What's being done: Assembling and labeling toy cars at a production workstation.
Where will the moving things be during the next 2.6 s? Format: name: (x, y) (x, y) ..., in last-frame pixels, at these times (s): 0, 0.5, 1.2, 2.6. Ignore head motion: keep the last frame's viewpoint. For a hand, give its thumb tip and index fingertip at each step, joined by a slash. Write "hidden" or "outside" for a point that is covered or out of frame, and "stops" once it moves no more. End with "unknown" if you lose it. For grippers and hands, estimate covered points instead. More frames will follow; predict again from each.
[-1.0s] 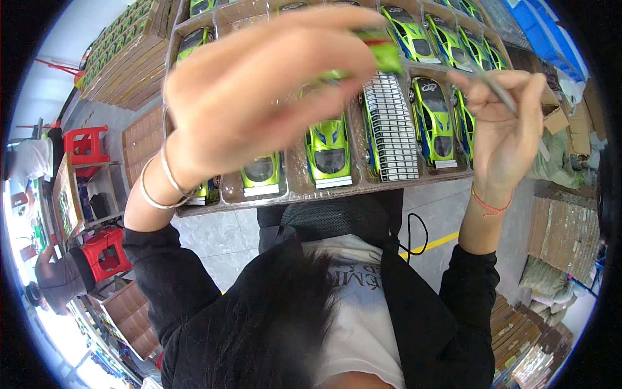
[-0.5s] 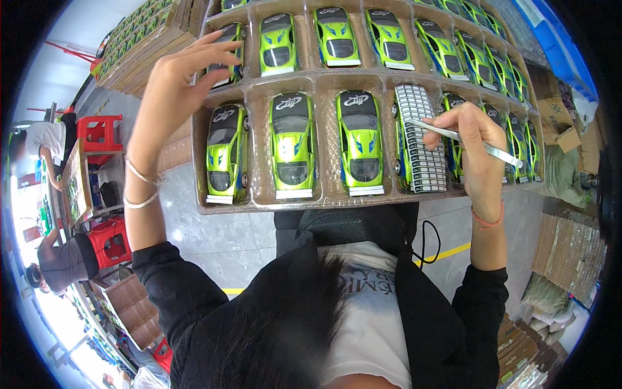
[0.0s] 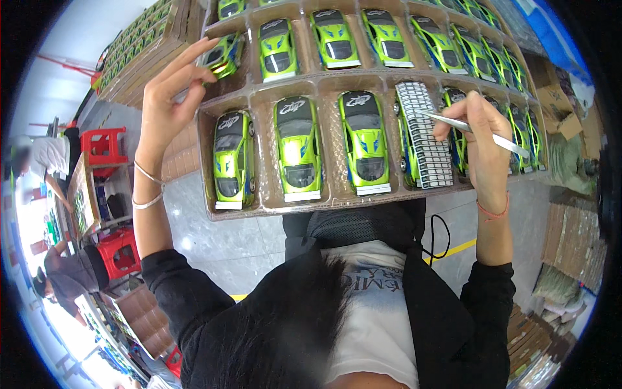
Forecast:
green toy car: (223, 56) (238, 23) (461, 94) (450, 116)
metal tweezers: (476, 132) (475, 140) (486, 147) (512, 150)
left hand: (197, 81)/(206, 78) (237, 36)/(235, 10) (453, 99)/(456, 21) (435, 129)/(460, 85)
right hand: (474, 98)/(444, 115) (466, 107)/(443, 129) (481, 113)/(454, 131) (549, 127)/(509, 137)

